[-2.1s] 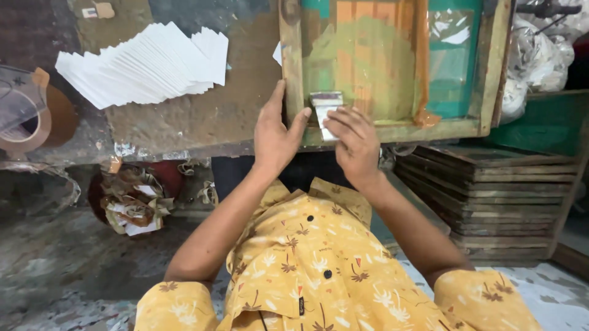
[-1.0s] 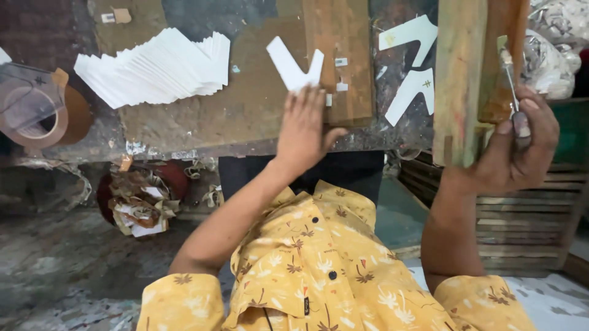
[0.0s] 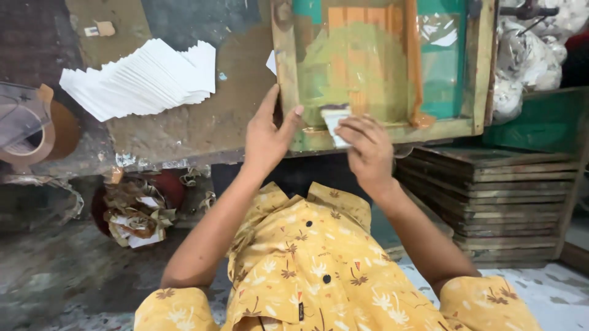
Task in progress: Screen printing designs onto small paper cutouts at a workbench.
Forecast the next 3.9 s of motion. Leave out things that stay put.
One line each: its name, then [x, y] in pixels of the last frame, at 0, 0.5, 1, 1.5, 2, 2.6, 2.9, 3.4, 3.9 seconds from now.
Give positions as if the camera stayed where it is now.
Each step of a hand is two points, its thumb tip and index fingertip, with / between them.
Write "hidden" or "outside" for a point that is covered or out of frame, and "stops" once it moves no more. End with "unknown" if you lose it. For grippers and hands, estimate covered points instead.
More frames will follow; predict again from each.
wooden screen printing frame with green mesh: [382, 51] [379, 47] [438, 65] [473, 62] [475, 67] [382, 44] [386, 45] [400, 46] [488, 64]
small white squeegee: [338, 124] [317, 119] [465, 103] [505, 93] [507, 93] [344, 119] [323, 92] [379, 105] [523, 99]
white V-shaped paper cutout: [271, 63] [271, 63] [303, 85] hidden hidden hidden hidden hidden hidden
white V-shaped paper cutout: hidden hidden hidden [230, 70] [306, 65] [273, 64] [273, 64] [273, 64] hidden
left hand: [298, 106]/[282, 83] [298, 115]/[271, 87] [283, 71]/[264, 43] [285, 109]/[250, 79] [349, 118]/[330, 69] [306, 109]/[281, 83] [300, 118]/[276, 88] [319, 114]/[317, 77] [222, 44]/[182, 23]
right hand: [353, 140]/[340, 129] [331, 140]/[316, 127] [469, 125]/[472, 111] [509, 122]/[521, 105] [514, 123]/[524, 103] [359, 136]/[345, 122] [340, 112]/[325, 100] [386, 122]/[388, 110] [519, 137]/[523, 124]

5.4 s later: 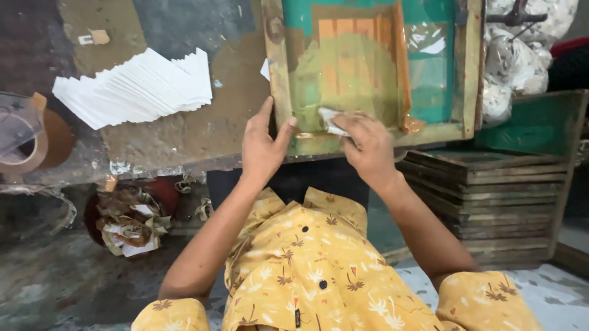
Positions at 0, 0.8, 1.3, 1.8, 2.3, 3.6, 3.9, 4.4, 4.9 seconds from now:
wooden screen printing frame with green mesh: [370, 51] [407, 64] [488, 75] [473, 78] [430, 70] [443, 64] [481, 68] [473, 70] [436, 64]
small white squeegee: [335, 121] [402, 110] [522, 107] [507, 102] [432, 104] [466, 110] [514, 108] [504, 103] [447, 106]
white V-shaped paper cutout: hidden hidden [208, 64] [286, 80] [309, 87] [305, 91] hidden hidden hidden
white V-shaped paper cutout: hidden hidden hidden hidden hidden hidden hidden [293, 84] [307, 84]
left hand: [291, 119]/[267, 97] [310, 110]/[307, 83] [244, 84]/[202, 58] [337, 124]/[317, 81] [337, 140]/[321, 88] [290, 88]/[276, 63] [236, 68]/[189, 42] [338, 127]/[320, 86] [342, 139]/[326, 90]
right hand: [348, 134]/[341, 115] [412, 129]/[412, 118] [524, 141]/[538, 122] [508, 137]/[523, 116] [438, 123]/[443, 110] [465, 131]/[479, 118] [516, 141]/[532, 122] [504, 136]/[522, 113] [450, 118]/[460, 105]

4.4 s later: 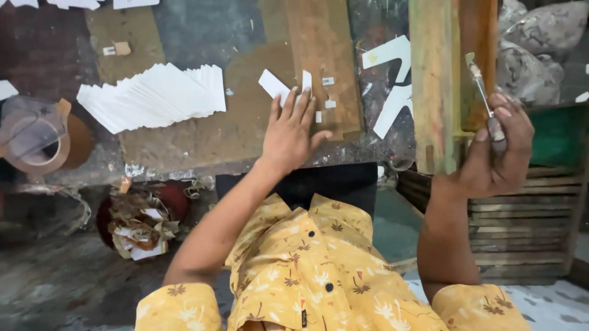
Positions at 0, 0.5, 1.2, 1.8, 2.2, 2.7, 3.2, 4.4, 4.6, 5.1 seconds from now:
wooden screen printing frame with green mesh: [453, 69] [420, 65] [368, 51] [428, 57] [451, 62] [450, 68] [393, 59] [412, 62] [451, 69] [436, 62]
small white squeegee: [485, 99] [432, 105] [315, 110] [459, 105] [489, 100] [490, 101] [384, 108] [432, 107] [488, 110] [467, 92]
white V-shaped paper cutout: hidden hidden hidden hidden [204, 81] [287, 84] [294, 95] [294, 95] [260, 48] hidden
left hand: [332, 131]/[313, 92] [335, 141]/[316, 94] [293, 131]/[267, 102] [285, 90]/[268, 67] [248, 109]/[207, 86] [333, 130]/[314, 88] [315, 130]/[300, 87] [291, 95]/[276, 68] [250, 66]/[231, 49] [297, 132]/[261, 100]
right hand: [487, 131]/[503, 107] [437, 116]/[445, 103] [328, 131]/[313, 116] [463, 131]/[472, 114] [491, 132]/[499, 113] [493, 131]/[503, 111] [393, 125]/[390, 110] [435, 130]/[439, 119] [489, 137]/[502, 124] [474, 123]/[482, 104]

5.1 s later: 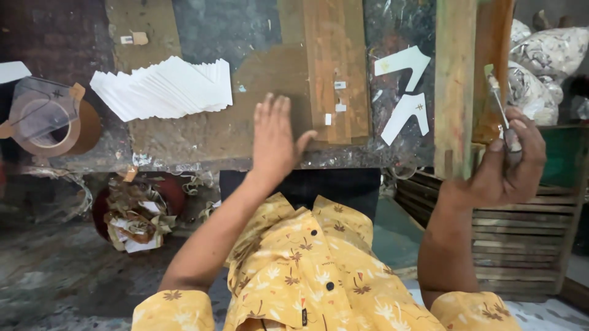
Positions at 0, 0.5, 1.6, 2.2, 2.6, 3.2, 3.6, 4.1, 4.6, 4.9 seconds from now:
wooden screen printing frame with green mesh: [471, 75] [486, 80] [390, 58] [389, 63] [435, 72] [483, 80] [483, 81] [486, 79] [486, 83] [490, 86]
small white squeegee: [501, 109] [515, 112] [364, 120] [328, 134] [450, 119] [516, 113] [518, 109] [520, 111] stops
white V-shaped paper cutout: hidden [311, 92] outside stops
white V-shaped paper cutout: hidden hidden hidden hidden hidden [255, 90] [298, 85] [230, 70] [235, 83] [235, 83]
white V-shaped paper cutout: hidden hidden hidden hidden hidden hidden hidden hidden [297, 88] [320, 93]
left hand: [315, 133]/[282, 98] [353, 152]/[332, 110] [308, 126]/[287, 104] [309, 135]/[284, 107] [312, 95]/[301, 75] [309, 128]/[278, 97] [344, 127]/[329, 88] [264, 80]/[258, 77] [344, 130]/[328, 89] [358, 153]/[346, 104]
right hand: [505, 140]/[516, 121] [520, 142]/[534, 124] [372, 137]/[368, 117] [343, 156]/[328, 139] [430, 136]/[447, 129] [519, 143]/[534, 126] [520, 141]/[533, 120] [524, 144]/[535, 124] [528, 143]/[539, 122] [528, 145]/[540, 125]

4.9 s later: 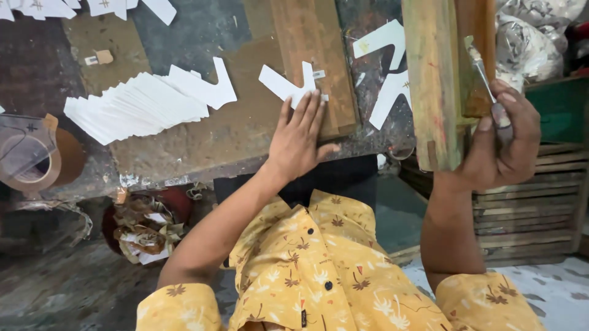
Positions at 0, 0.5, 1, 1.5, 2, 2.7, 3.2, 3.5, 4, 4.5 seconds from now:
wooden screen printing frame with green mesh: [449, 63] [360, 49] [358, 47] [390, 57] [442, 61] [438, 66] [357, 51] [360, 50] [367, 34] [452, 38]
small white squeegee: [486, 85] [329, 130] [304, 118] [410, 103] [475, 96] [468, 94] [320, 134] [306, 106] [373, 125] [495, 102]
white V-shaped paper cutout: [213, 91] [213, 91] [213, 91] [213, 91] [208, 79] [296, 92] [254, 79] [254, 79] [254, 79] hidden
white V-shaped paper cutout: [293, 90] [255, 77] [255, 77] [255, 77] hidden hidden hidden hidden hidden hidden
left hand: [338, 146]/[319, 98] [286, 117]/[268, 96] [287, 127]/[259, 101] [278, 86]/[259, 66] [255, 92]/[221, 65] [344, 150]/[323, 108] [287, 126]/[260, 104] [287, 132]/[260, 105] [292, 133]/[281, 112] [213, 82]/[170, 65]
right hand: [496, 119]/[504, 97] [351, 146]/[334, 126] [320, 138]/[302, 124] [413, 120]/[418, 113] [482, 129]/[491, 106] [471, 121]/[485, 102] [338, 147]/[322, 135] [319, 124]/[304, 112] [381, 143]/[379, 129] [498, 126]/[504, 112]

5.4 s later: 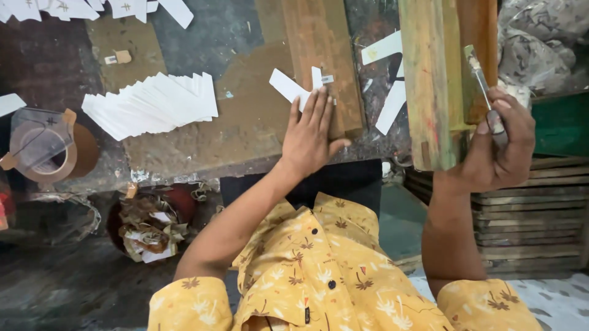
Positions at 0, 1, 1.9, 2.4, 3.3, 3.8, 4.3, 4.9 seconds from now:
wooden screen printing frame with green mesh: [448, 63] [364, 43] outside outside [318, 54] stops
small white squeegee: [484, 92] [311, 112] [450, 107] [453, 102] [331, 142] stops
white V-shaped paper cutout: [298, 92] [263, 78] [263, 78] [289, 115] hidden hidden hidden hidden
left hand: [350, 143]/[327, 98] [293, 129]/[268, 104] [208, 64]/[202, 65] [271, 101]/[263, 91] [318, 163]/[284, 131] [400, 172]/[394, 153] [402, 164]/[381, 128] [401, 171]/[394, 169]
right hand: [490, 121]/[498, 102] [326, 137]/[311, 120] [461, 131]/[464, 114] [463, 124]/[468, 107] [375, 64]/[373, 45] outside outside outside

